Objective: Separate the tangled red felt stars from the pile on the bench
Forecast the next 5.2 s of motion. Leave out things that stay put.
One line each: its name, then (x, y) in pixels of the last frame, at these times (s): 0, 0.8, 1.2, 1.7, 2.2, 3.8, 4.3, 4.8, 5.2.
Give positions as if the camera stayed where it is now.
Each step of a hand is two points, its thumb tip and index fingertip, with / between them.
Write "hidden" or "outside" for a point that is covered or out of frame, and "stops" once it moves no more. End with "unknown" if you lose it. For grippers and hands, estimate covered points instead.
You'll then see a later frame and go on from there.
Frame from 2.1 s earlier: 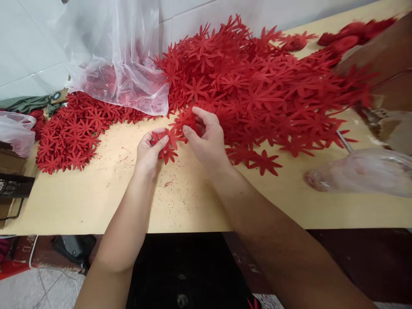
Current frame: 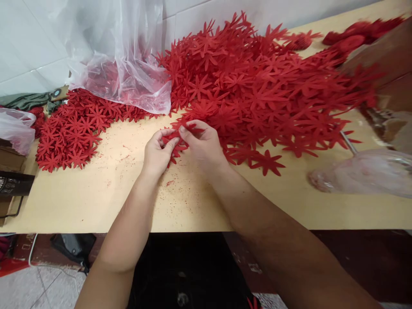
small bunch of red felt stars: (175, 141) (172, 136) (168, 137) (173, 136) (167, 135) (178, 137) (175, 138) (168, 139) (170, 138)
left hand: (178, 137)/(175, 131) (171, 130)/(169, 137) (161, 127)/(160, 134) (172, 131)/(170, 136) (163, 128)/(161, 131) (180, 135)/(177, 132) (177, 137)/(173, 132) (171, 133)/(169, 133) (175, 136)/(170, 128)
right hand: (177, 127)/(181, 130) (177, 126)/(179, 139) (200, 111)/(202, 123) (178, 129)/(175, 124) (188, 124)/(194, 107) (191, 114)/(192, 128) unknown

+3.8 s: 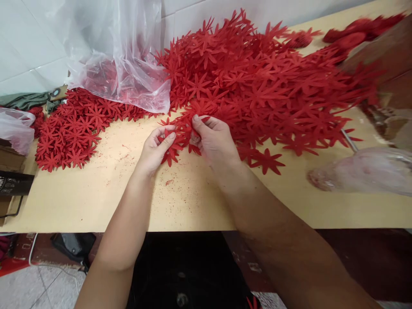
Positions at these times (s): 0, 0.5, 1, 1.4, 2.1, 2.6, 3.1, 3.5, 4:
small bunch of red felt stars: (176, 136) (174, 137) (167, 139) (168, 137) (172, 137) stops
left hand: (179, 134)/(176, 131) (176, 136)/(172, 131) (170, 132)/(168, 132) (173, 135)/(169, 128) (170, 132)/(169, 128) (179, 133)/(176, 138) (170, 133)/(169, 142) (170, 130)/(166, 144) (175, 130)/(173, 135)

